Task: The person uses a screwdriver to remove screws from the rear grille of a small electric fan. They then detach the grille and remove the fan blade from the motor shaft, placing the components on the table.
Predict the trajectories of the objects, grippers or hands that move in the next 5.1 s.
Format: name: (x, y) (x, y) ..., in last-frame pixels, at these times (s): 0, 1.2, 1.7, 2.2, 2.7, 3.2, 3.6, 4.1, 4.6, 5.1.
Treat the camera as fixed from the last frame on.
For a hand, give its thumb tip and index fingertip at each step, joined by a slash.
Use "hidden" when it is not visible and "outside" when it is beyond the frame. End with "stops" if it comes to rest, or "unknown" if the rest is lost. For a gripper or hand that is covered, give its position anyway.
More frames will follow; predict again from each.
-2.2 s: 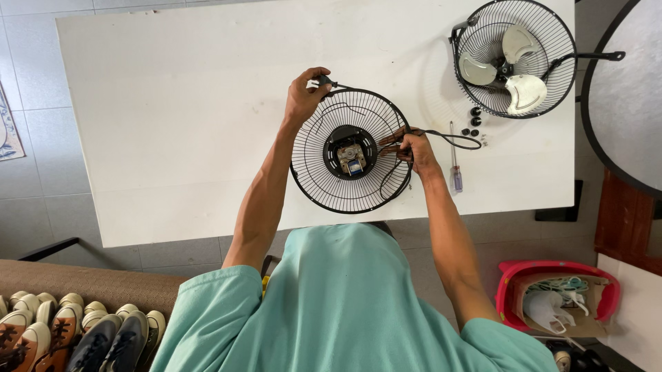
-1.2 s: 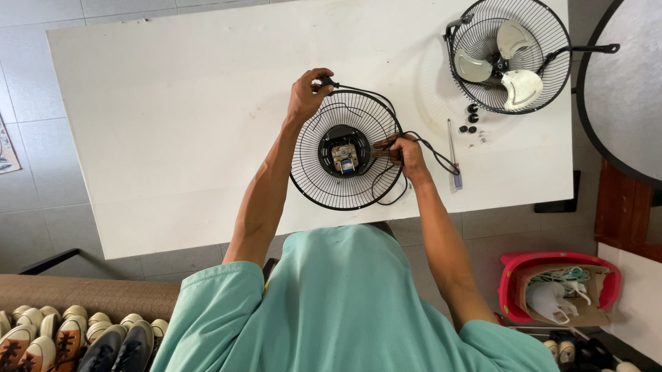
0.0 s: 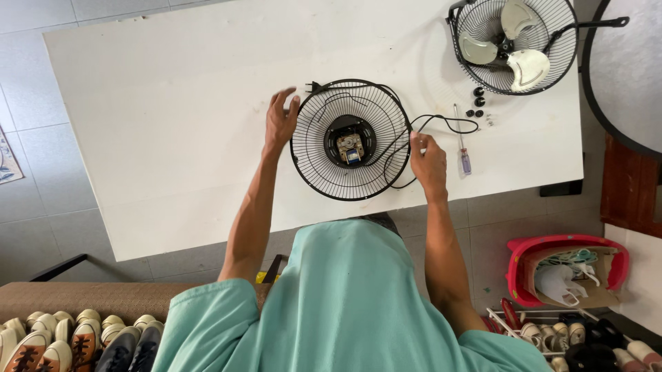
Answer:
left hand: (296, 96)/(293, 89) (302, 142)/(295, 128) (305, 151)/(298, 137) (307, 149)/(301, 139) (306, 150)/(301, 141) (306, 150)/(302, 141) (307, 151)/(302, 142) (307, 147)/(297, 131) (354, 145)/(354, 140) (348, 147)/(346, 143)
right hand: (413, 133)/(413, 143) (391, 145)/(399, 141) (342, 136)/(351, 135) (347, 135)/(346, 130) (343, 132)/(351, 134) (344, 135)/(348, 132) (345, 138)/(346, 128) (380, 165)/(382, 160) (367, 175)/(367, 171) (373, 176)/(374, 171)

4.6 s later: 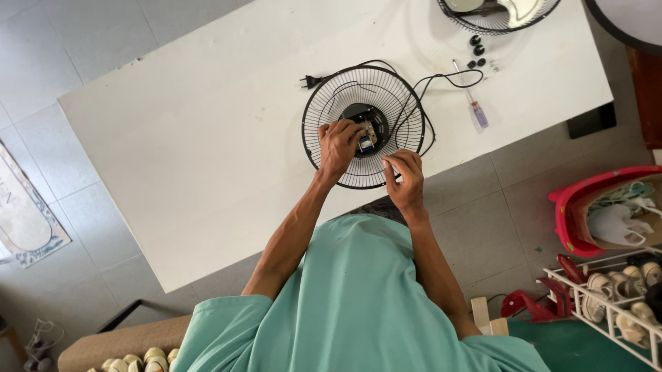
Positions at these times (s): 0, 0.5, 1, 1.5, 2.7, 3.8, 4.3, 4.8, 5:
three-bladed metal fan blade: (502, 5) (502, 5) (502, 5) (502, 5) outside outside outside (446, 51) (418, 85)
left hand: (362, 132)/(360, 127) (356, 136)/(353, 133) (354, 131)/(348, 122) (400, 85)/(390, 71) outside outside (490, 5)/outside (435, 79)/(427, 71) (424, 97)/(416, 85)
right hand: (382, 159)/(382, 155) (389, 158)/(389, 154) (448, 131)/(445, 127) (525, 73)/(520, 68) outside outside outside (514, 50)/(498, 46) (479, 82)/(464, 79)

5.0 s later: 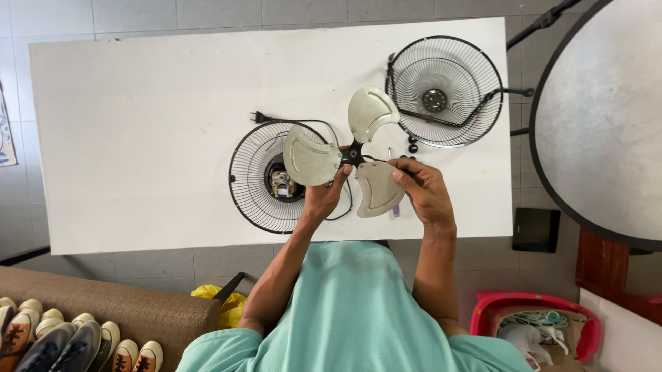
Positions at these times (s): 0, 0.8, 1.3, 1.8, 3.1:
three-bladed metal fan blade: (353, 154) (290, 190) (296, 194) (297, 196) (322, 192)
left hand: (349, 166)/(348, 154) (294, 198)/(288, 184) (297, 203)/(295, 187) (296, 203)/(296, 190) (313, 198)/(319, 185)
right hand: (396, 174)/(388, 166) (333, 203)/(323, 197) (328, 170)/(324, 172) (343, 174)/(341, 178) (360, 198)/(357, 193)

